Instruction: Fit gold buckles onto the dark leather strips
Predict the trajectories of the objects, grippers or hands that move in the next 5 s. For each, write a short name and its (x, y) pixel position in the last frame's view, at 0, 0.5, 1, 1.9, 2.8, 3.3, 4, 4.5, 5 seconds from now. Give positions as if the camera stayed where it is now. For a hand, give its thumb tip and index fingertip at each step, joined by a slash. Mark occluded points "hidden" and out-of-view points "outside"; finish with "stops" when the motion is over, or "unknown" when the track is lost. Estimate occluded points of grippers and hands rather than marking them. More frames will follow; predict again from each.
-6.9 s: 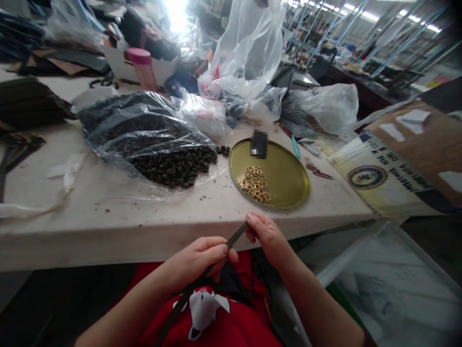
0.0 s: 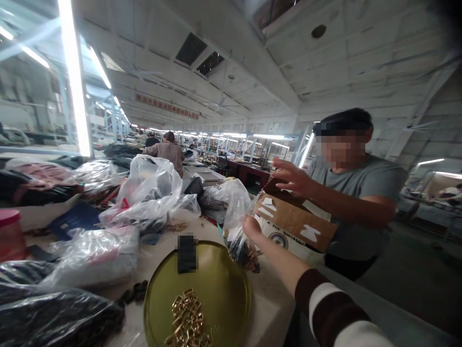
clear plastic bag of small hardware: (240, 234) (233, 211) (243, 222) stops
right hand: (241, 220)/(243, 219) (237, 215)/(240, 213) outside unknown

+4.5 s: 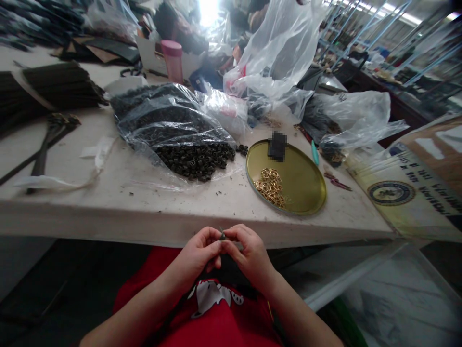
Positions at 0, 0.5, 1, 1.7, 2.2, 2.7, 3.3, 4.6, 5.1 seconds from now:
dark leather strip: (221, 239) (218, 246) (215, 243) (213, 247) (215, 246) (216, 248) (212, 249) (213, 238) (197, 207)
left hand: (228, 242)/(223, 245) (224, 249)/(220, 250) (218, 250)/(215, 248) (213, 257)/(217, 261) (214, 259)/(220, 264) (217, 253)/(218, 251) (214, 255)/(213, 254) (214, 241)/(210, 247) (199, 210)/(194, 218)
right hand: (226, 239)/(225, 242) (224, 242)/(219, 246) (226, 240)/(222, 244) (220, 252)/(222, 257) (222, 252)/(224, 260) (220, 251)/(217, 260) (223, 236)/(227, 245) (221, 230)/(220, 241) (229, 174)/(227, 172)

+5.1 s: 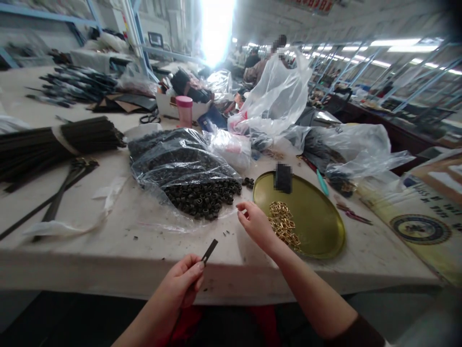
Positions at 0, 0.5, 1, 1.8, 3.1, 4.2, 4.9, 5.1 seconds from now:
dark leather strip: (206, 256) (209, 260) (225, 281) (236, 291) (238, 261) (223, 277) (223, 285) (224, 285)
small dark leather loop: (238, 208) (227, 216) (234, 268) (228, 301) (235, 266) (217, 284) (216, 294) (216, 298)
gold buckle: hidden hidden hidden hidden (290, 226) (231, 289) (231, 301) (233, 302)
left hand: (208, 262)/(202, 270) (214, 264)/(214, 266) (225, 289)/(225, 296) (232, 308)/(230, 320) (241, 265)/(235, 278) (236, 289)/(233, 292) (235, 300)/(230, 303) (233, 301)/(230, 305)
right hand: (239, 213)/(236, 210) (229, 218)/(229, 219) (238, 269)/(232, 265) (232, 292)/(234, 298) (289, 225)/(287, 230) (236, 293)/(239, 299) (237, 298)/(225, 298) (239, 301)/(225, 301)

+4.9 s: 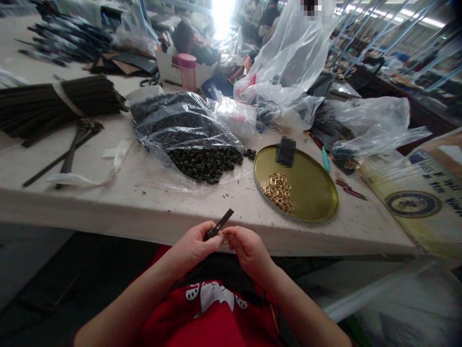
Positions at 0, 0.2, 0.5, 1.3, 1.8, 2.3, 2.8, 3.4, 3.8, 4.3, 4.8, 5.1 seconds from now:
dark leather strip: (218, 227) (219, 229) (215, 226) (212, 226) (216, 229) (215, 229) (221, 231) (222, 235) (221, 235) (221, 236) (229, 230) (229, 232)
gold buckle: (224, 238) (226, 240) (225, 238) (223, 233) (224, 234) (225, 235) (234, 226) (233, 230) (236, 229) (229, 233) (223, 240) (221, 242)
left hand: (228, 236)/(223, 240) (226, 239)/(223, 243) (224, 235)/(220, 240) (224, 232)/(219, 240) (224, 237)/(223, 243) (227, 235)/(222, 245) (219, 236)/(218, 245) (217, 241)/(218, 249) (211, 240)/(215, 242) (223, 238)/(224, 244) (225, 239)/(224, 245) (224, 242)/(220, 247)
right hand: (229, 237)/(220, 237) (231, 240)/(220, 240) (227, 236)/(219, 232) (226, 232)/(222, 226) (226, 232)/(224, 231) (229, 228)/(225, 236) (238, 224)/(234, 217) (235, 228)/(230, 219) (237, 229)/(231, 219) (232, 231)/(229, 228) (226, 235)/(227, 237) (226, 236)/(226, 238)

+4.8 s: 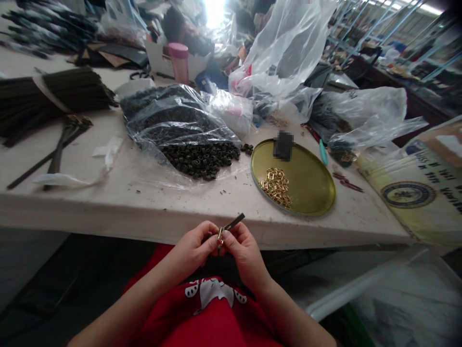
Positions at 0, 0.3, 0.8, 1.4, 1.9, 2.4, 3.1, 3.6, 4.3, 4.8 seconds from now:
dark leather strip: (227, 227) (226, 229) (223, 235) (218, 238) (209, 242) (212, 247) (214, 239) (212, 240) (222, 240) (216, 215)
gold buckle: (220, 237) (218, 240) (215, 243) (214, 241) (211, 244) (215, 247) (216, 240) (215, 240) (222, 240) (219, 220)
left hand: (223, 236)/(222, 242) (221, 240)/(217, 245) (219, 243)/(214, 247) (215, 241)/(207, 247) (212, 242)/(202, 247) (212, 249)/(206, 252) (216, 238)/(213, 244) (213, 239)/(217, 241) (220, 243)/(228, 229) (219, 213)/(217, 224)
right hand: (224, 232)/(225, 234) (224, 233)/(223, 235) (217, 242)/(220, 237) (223, 245)/(214, 238) (217, 249)/(210, 244) (219, 253)/(223, 249) (221, 243)/(221, 239) (224, 244)/(213, 236) (226, 230)/(226, 222) (225, 194)/(223, 193)

